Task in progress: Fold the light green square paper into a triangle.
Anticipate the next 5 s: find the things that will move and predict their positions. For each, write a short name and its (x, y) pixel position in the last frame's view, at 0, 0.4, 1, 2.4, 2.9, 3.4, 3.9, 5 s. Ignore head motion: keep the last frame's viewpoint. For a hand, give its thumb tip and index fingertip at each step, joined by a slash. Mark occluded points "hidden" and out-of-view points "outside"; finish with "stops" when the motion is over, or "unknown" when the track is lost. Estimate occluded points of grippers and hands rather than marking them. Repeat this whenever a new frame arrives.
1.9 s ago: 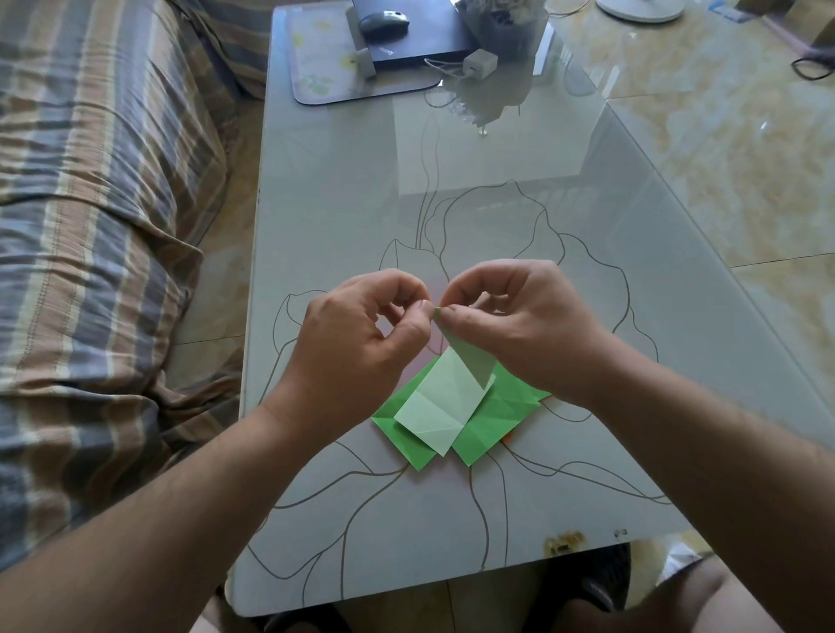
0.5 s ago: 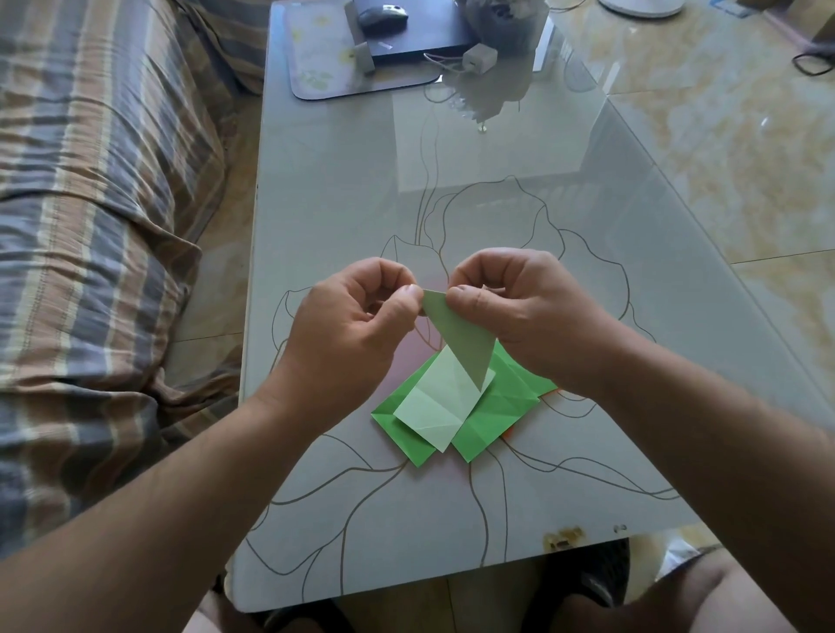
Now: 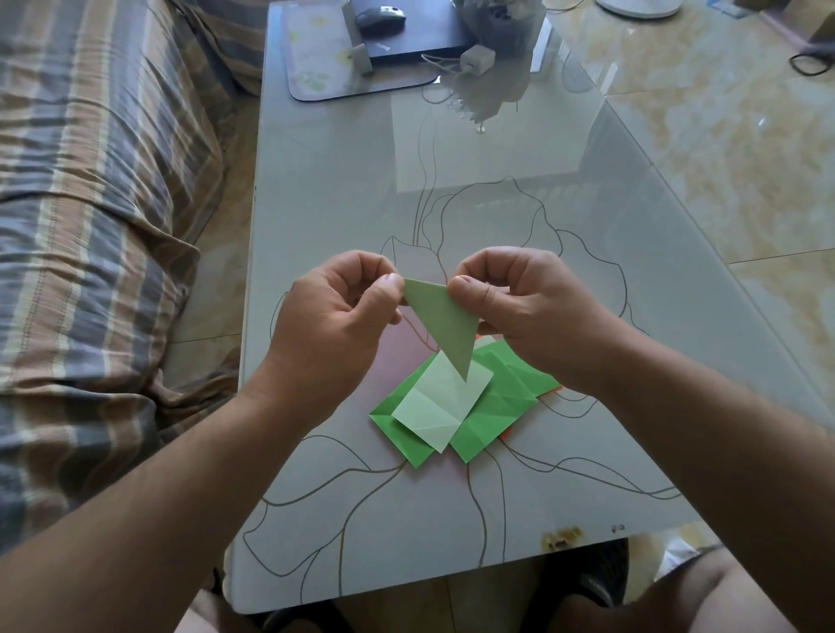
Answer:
light green paper triangle: (450, 320) (447, 317) (435, 308) (456, 303) (453, 340) (458, 351) (453, 352) (444, 345)
left hand: (395, 277)/(405, 288) (389, 275)/(397, 286) (379, 269)/(388, 278) (418, 318)/(426, 285) (421, 324)/(425, 325) (421, 312)/(425, 318) (423, 318)/(427, 323) (408, 305)/(409, 311)
right hand: (445, 287)/(452, 303) (450, 281)/(457, 298) (457, 288)/(459, 297) (474, 311)/(461, 287) (443, 304)/(442, 314) (440, 314)/(446, 326) (442, 321)/(447, 328) (441, 319)/(450, 332)

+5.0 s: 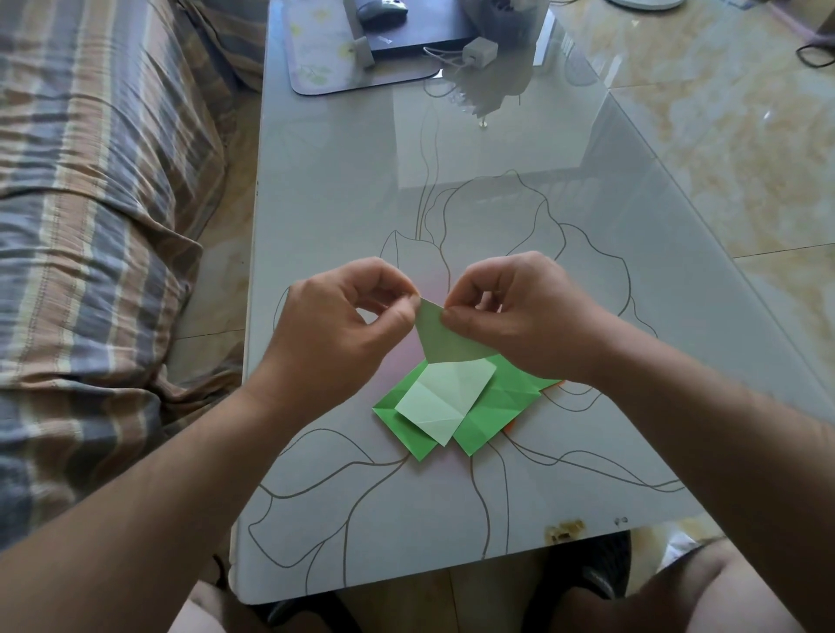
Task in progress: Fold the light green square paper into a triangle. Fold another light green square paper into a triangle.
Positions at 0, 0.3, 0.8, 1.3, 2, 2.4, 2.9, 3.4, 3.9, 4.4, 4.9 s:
light green paper triangle: (447, 338) (449, 335) (441, 324) (428, 316) (437, 312) (436, 304) (441, 263) (469, 213) (444, 186) (441, 184) (438, 205)
light green paper sheet: (445, 398) (445, 398) (445, 398) (445, 398) (445, 398) (445, 398) (445, 398) (445, 398) (448, 388) (453, 380) (441, 363)
stack of green and orange papers: (489, 409) (489, 409) (489, 409) (489, 409) (489, 409) (489, 409) (489, 409) (489, 409) (489, 409) (500, 393) (484, 389)
left hand: (411, 298)/(412, 303) (412, 300)/(414, 303) (407, 289)/(403, 294) (389, 284)/(393, 289) (395, 292)/(386, 301) (384, 286)/(387, 300) (394, 275)/(397, 269) (415, 306)/(419, 301) (463, 383)/(452, 328) (459, 382)/(456, 322) (437, 361)/(453, 316)
right hand: (444, 312)/(453, 325) (446, 310)/(458, 320) (452, 305)/(466, 314) (459, 303)/(478, 312) (474, 289)/(494, 300) (477, 287)/(501, 304) (487, 257)/(496, 260) (495, 228)/(503, 219) (487, 203)/(481, 190) (444, 230)/(459, 198) (440, 233)/(451, 212)

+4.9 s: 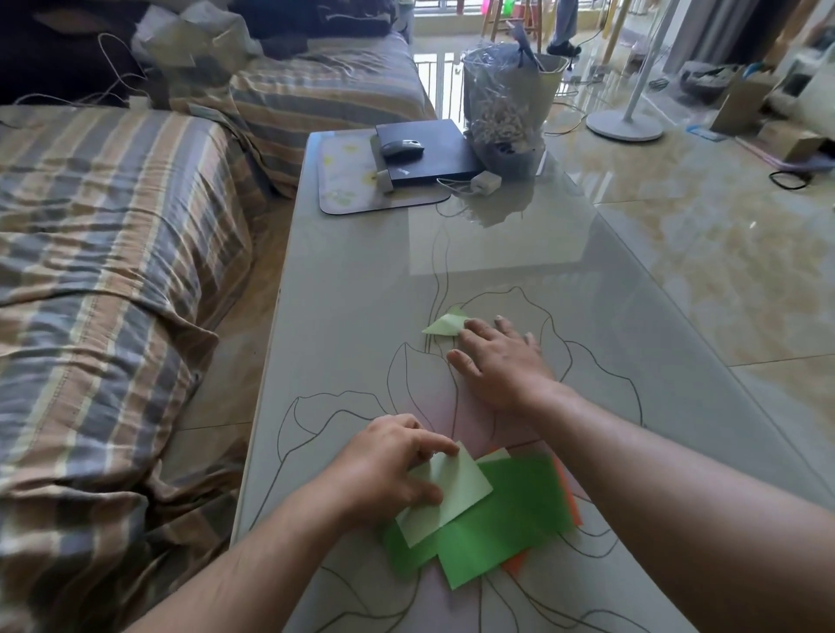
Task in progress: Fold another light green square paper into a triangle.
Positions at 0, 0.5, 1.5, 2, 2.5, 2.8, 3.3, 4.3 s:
light green paper triangle: (447, 325) (459, 335) (459, 335) (446, 327) (446, 339) (471, 354) (516, 382) (499, 386)
light green paper sheet: (447, 492) (441, 479) (448, 461) (429, 434) (439, 455) (438, 457) (439, 459) (451, 468)
stack of green and orange papers: (493, 523) (489, 520) (471, 530) stops
left hand: (444, 489)/(460, 438) (436, 524)/(404, 445) (412, 451)/(413, 425) (405, 427)/(419, 394) (413, 441)/(433, 416) (411, 443)/(433, 418) (409, 446)/(433, 422) (427, 440)/(437, 395)
right hand: (449, 350)/(459, 327) (480, 426)/(470, 404) (478, 468)/(472, 426) (459, 319)/(481, 312) (455, 344)/(458, 317) (481, 362)/(477, 349) (516, 363)/(510, 370) (475, 444)/(467, 392)

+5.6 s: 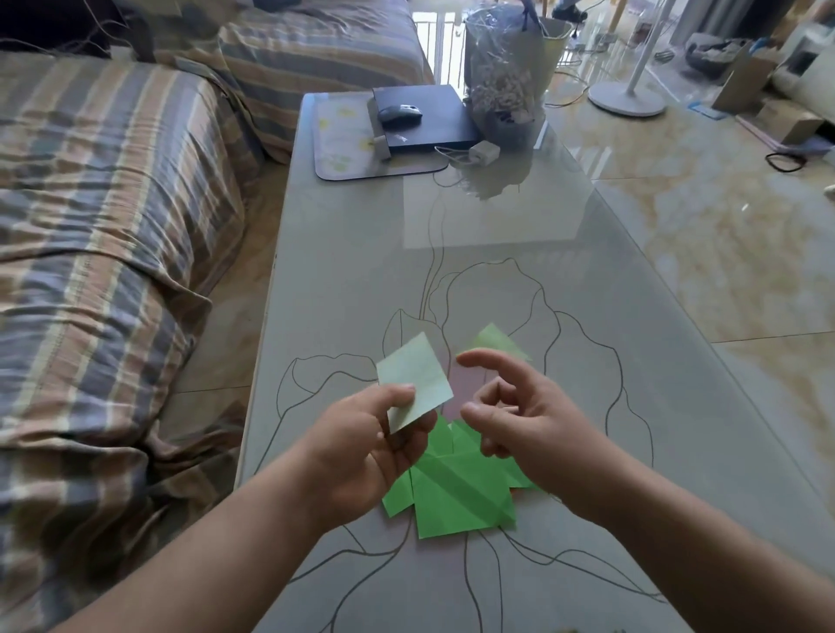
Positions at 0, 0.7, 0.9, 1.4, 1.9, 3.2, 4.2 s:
light green paper sheet: (415, 378) (418, 377) (428, 380) (432, 384) (432, 384) (447, 436) (440, 417)
left hand: (417, 391)/(432, 397) (434, 408)/(442, 411) (429, 402)/(433, 406) (430, 404)/(422, 380) (435, 413)/(423, 375) (431, 403)/(443, 401) (426, 393)/(440, 389)
right hand: (465, 410)/(456, 360) (458, 423)/(444, 396) (453, 418)/(452, 411) (459, 425)/(462, 405) (472, 404)/(473, 405) (487, 442)/(493, 424) (488, 403)/(494, 408)

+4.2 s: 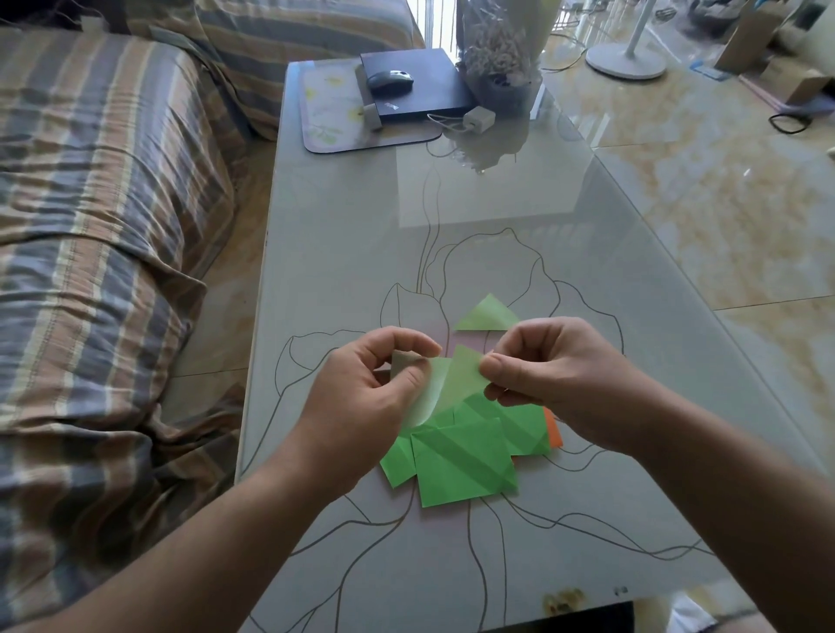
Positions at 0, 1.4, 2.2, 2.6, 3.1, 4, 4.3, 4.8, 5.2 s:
light green paper sheet: (440, 386) (441, 416) (445, 410) (445, 410) (446, 411) (444, 403) (443, 401) (441, 392) (435, 382)
left hand: (424, 363)/(439, 358) (453, 390)/(444, 385) (456, 388)/(446, 378) (452, 386)/(447, 379) (453, 388)/(448, 379) (446, 378)/(443, 370) (443, 376)/(438, 368) (438, 365)/(430, 357) (429, 359)/(423, 351)
right hand: (488, 370)/(494, 376) (500, 390)/(501, 383) (501, 386)/(485, 331) (503, 372)/(486, 333) (503, 372)/(488, 325) (483, 375)/(470, 332) (467, 386)/(464, 341) (464, 382)/(464, 332) (447, 395)/(451, 340)

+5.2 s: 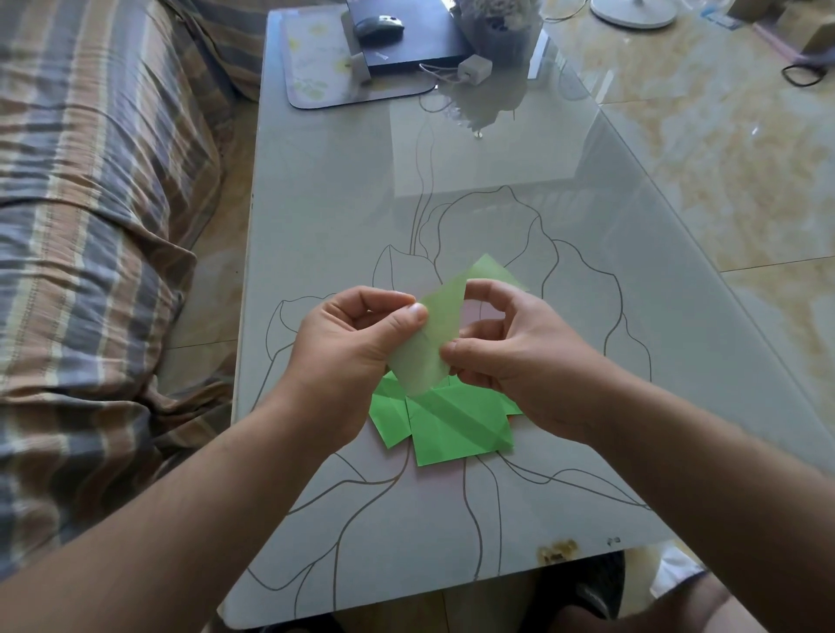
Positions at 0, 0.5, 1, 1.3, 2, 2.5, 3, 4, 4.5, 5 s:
light green paper sheet: (428, 339) (422, 339) (432, 348) (435, 351) (442, 357) (438, 360) (443, 345) (477, 380) (461, 371) (461, 363)
left hand: (421, 314)/(414, 307) (415, 311)/(407, 302) (430, 321)/(421, 314) (432, 324)/(425, 315) (440, 332)/(433, 322) (439, 334)/(431, 324) (429, 325)/(429, 314) (443, 327)/(444, 330) (440, 316)/(431, 326) (431, 314)/(435, 322)
right hand: (440, 353)/(445, 297) (437, 364)/(442, 299) (458, 342)/(457, 293) (461, 336)/(462, 280) (476, 322)/(472, 268) (488, 303)/(483, 255) (461, 306)/(462, 308) (445, 333)/(452, 345) (445, 330)/(442, 340) (442, 326)/(448, 335)

